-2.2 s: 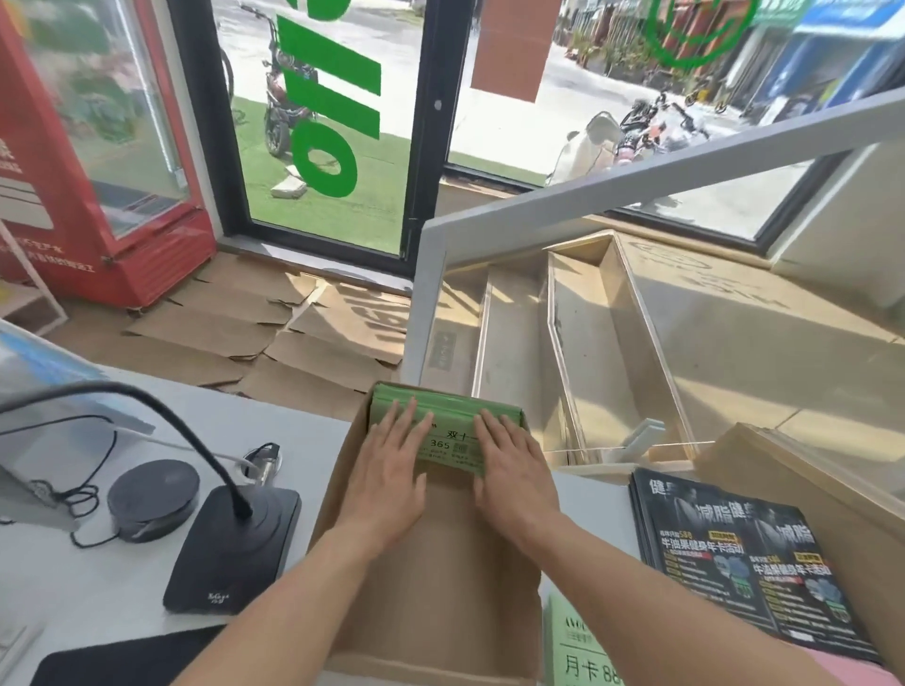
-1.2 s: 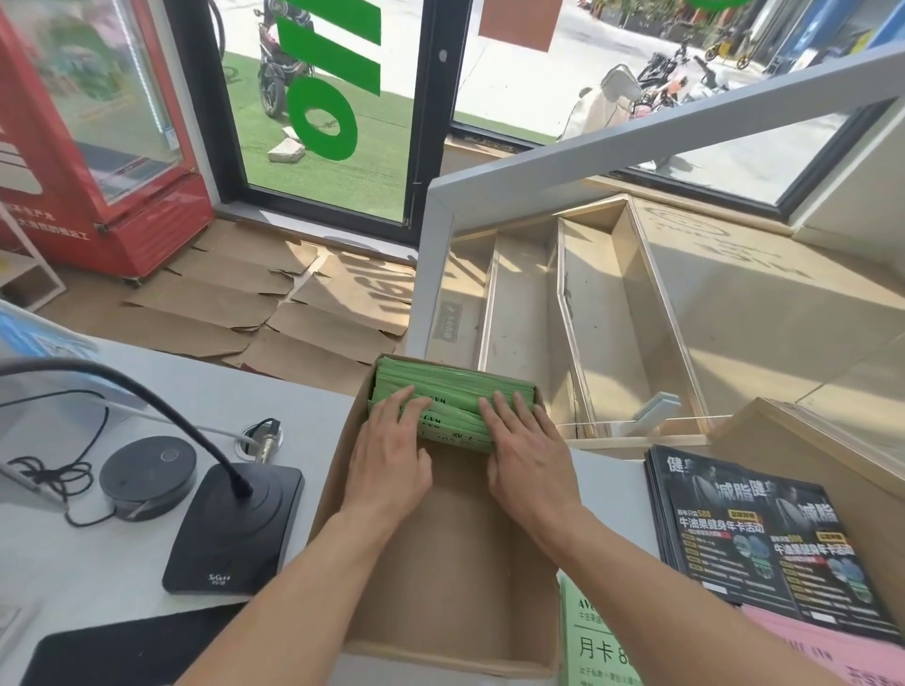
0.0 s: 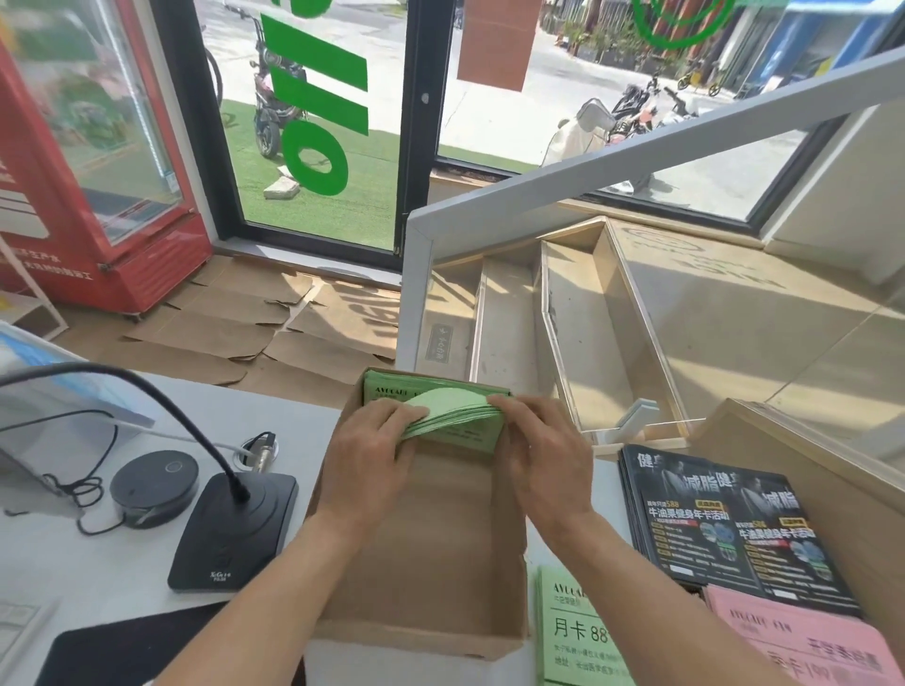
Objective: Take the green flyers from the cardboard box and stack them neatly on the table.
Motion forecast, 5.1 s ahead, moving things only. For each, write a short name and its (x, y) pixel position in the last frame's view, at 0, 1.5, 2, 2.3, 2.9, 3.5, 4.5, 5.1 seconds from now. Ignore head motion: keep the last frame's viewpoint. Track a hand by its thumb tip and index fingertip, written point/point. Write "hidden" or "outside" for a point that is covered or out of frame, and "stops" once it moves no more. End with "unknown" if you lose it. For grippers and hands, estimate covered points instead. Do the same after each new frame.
bundle of green 365 flyers: (452, 420) (622, 622) (594, 614) (590, 613) (598, 616) stops
bundle of green 88 flyers: (424, 388) (424, 388) (424, 388) (424, 388) (424, 388) (424, 388) (425, 433) (432, 433)
left hand: (405, 436)/(419, 409) (584, 662)/(574, 591) (578, 645)/(538, 567) (584, 642)/(532, 566) (590, 646)/(584, 573) (456, 483)/(459, 434) (392, 451)/(398, 409) (399, 451)/(395, 424)
right hand: (518, 430)/(495, 397) outside/(763, 619) (705, 656)/(717, 594) (683, 665)/(683, 615) (663, 657)/(658, 623) (503, 489)/(499, 433) (480, 450)/(453, 428) (483, 444)/(460, 423)

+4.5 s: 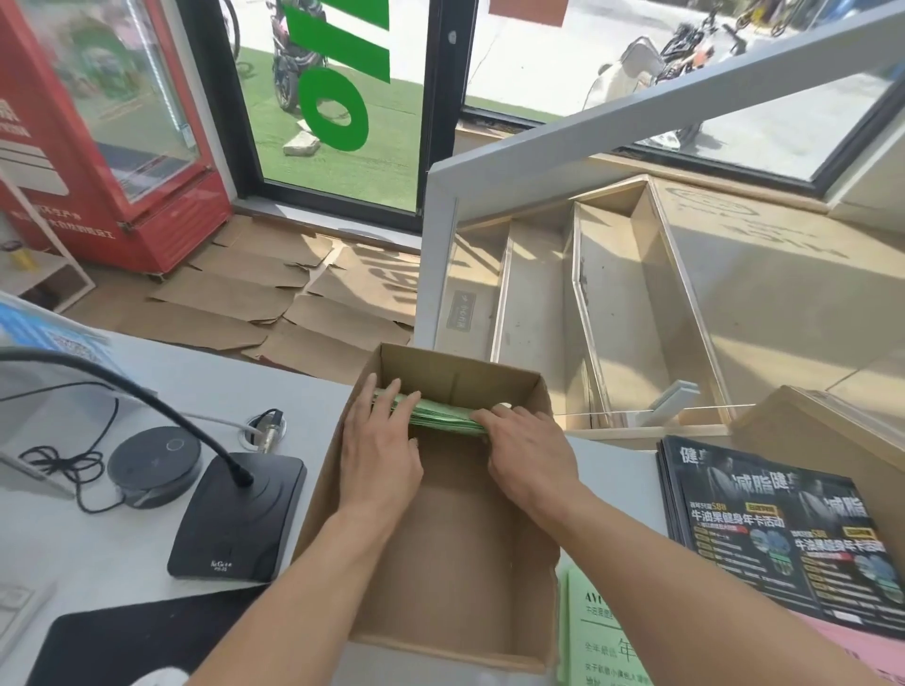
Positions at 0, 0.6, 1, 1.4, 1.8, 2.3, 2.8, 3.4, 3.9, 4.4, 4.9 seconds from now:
bundle of green 88 flyers: (443, 416) (450, 417) (457, 413) (446, 434) (541, 464) outside outside outside outside outside outside
left hand: (405, 436)/(413, 390) (414, 438)/(409, 409) (425, 442)/(423, 385) (399, 450)/(417, 397) (494, 488)/(502, 472) outside outside outside outside outside (451, 506)/(450, 442)
right hand: (503, 439)/(474, 413) (507, 433)/(482, 408) (493, 423)/(482, 383) (490, 459)/(471, 440) (603, 497)/(591, 478) outside outside outside outside outside (509, 497)/(508, 430)

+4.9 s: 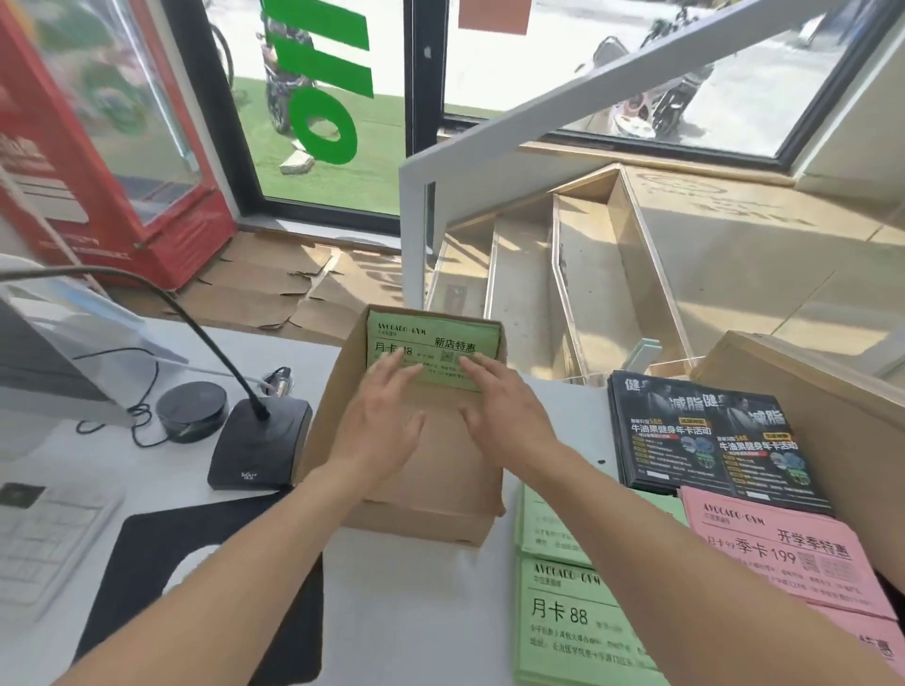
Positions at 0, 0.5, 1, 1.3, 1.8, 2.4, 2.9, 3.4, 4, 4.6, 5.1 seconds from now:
bundle of green 88 flyers: (433, 351) (432, 347) (421, 356) (414, 366) (430, 407) (430, 405) (429, 407) (630, 543) (619, 607) (588, 627) (592, 619)
left hand: (422, 412)/(419, 364) (406, 391)/(390, 341) (401, 385)/(377, 338) (397, 384)/(374, 335) (387, 400)/(404, 364) (398, 405)/(405, 361) (391, 405)/(393, 392) (557, 548)/(571, 530) (552, 606)/(554, 571) (555, 642)/(520, 573) (591, 645)/(550, 563)
right hand: (466, 401)/(464, 353) (455, 374)/(451, 320) (455, 366)/(453, 348) (461, 377)/(443, 369) (455, 408)/(436, 357) (461, 431)/(443, 395) (456, 410)/(436, 387) (701, 554)/(694, 527) (721, 636)/(735, 581) outside/(646, 619) outside/(633, 623)

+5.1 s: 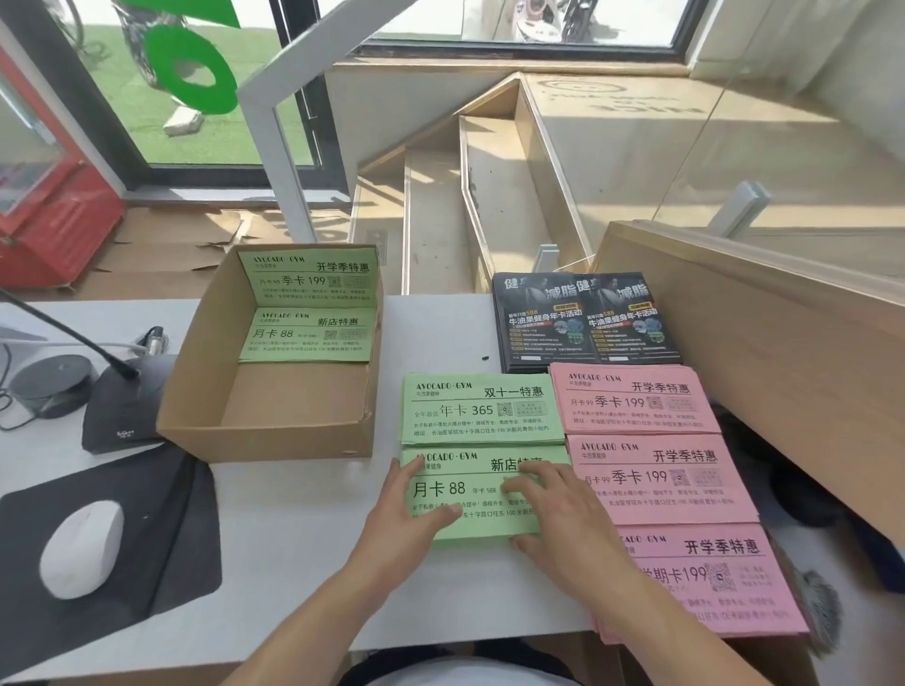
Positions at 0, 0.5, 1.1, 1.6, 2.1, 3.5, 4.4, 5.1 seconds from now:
bundle of mixed green flyers: (310, 304) (310, 304) (310, 304) (314, 299) (315, 318) (309, 278) (314, 287) (357, 326)
left hand: (458, 505)/(426, 449) (452, 518)/(444, 488) (278, 365)/(268, 332) (268, 357)/(267, 317) (246, 355)/(261, 316) (269, 336)/(236, 275) (276, 335)/(245, 283) (331, 337)/(326, 309)
right hand: (507, 531)/(499, 481) (497, 491)/(496, 468) (306, 352)/(305, 323) (312, 331)/(300, 323) (317, 382)/(300, 387) (340, 279)/(304, 238) (340, 288)/(328, 274) (412, 324)/(398, 306)

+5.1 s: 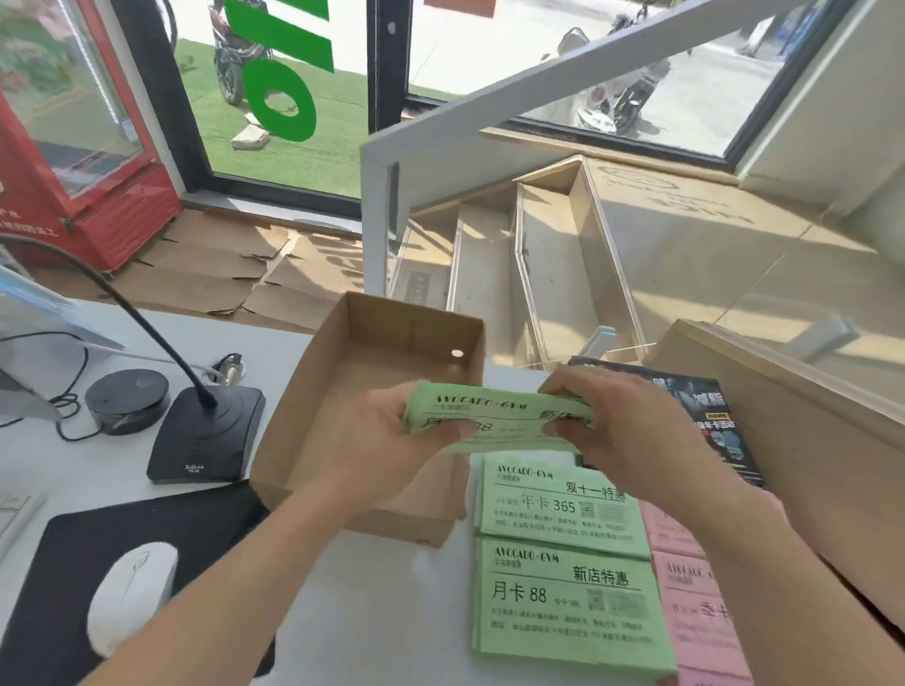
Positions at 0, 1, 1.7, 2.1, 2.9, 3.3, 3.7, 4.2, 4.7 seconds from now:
bundle of mixed green flyers: (496, 419) (622, 614) (605, 625) (599, 622) (587, 613) (589, 614) stops
left hand: (470, 427)/(470, 396) (548, 602)/(532, 526) (525, 591)/(493, 519) (522, 654)/(511, 536) (542, 554)/(483, 496) (537, 558)/(486, 496) (552, 562)/(503, 496) (473, 497)/(458, 444) (311, 498)/(275, 443)
right hand: (549, 425)/(541, 405) (662, 620)/(661, 566) (648, 599)/(659, 540) (613, 670)/(598, 593) (599, 568)/(619, 518) (610, 541)/(630, 501) (609, 490)/(628, 457) (489, 475)/(498, 426) (432, 502)/(465, 435)

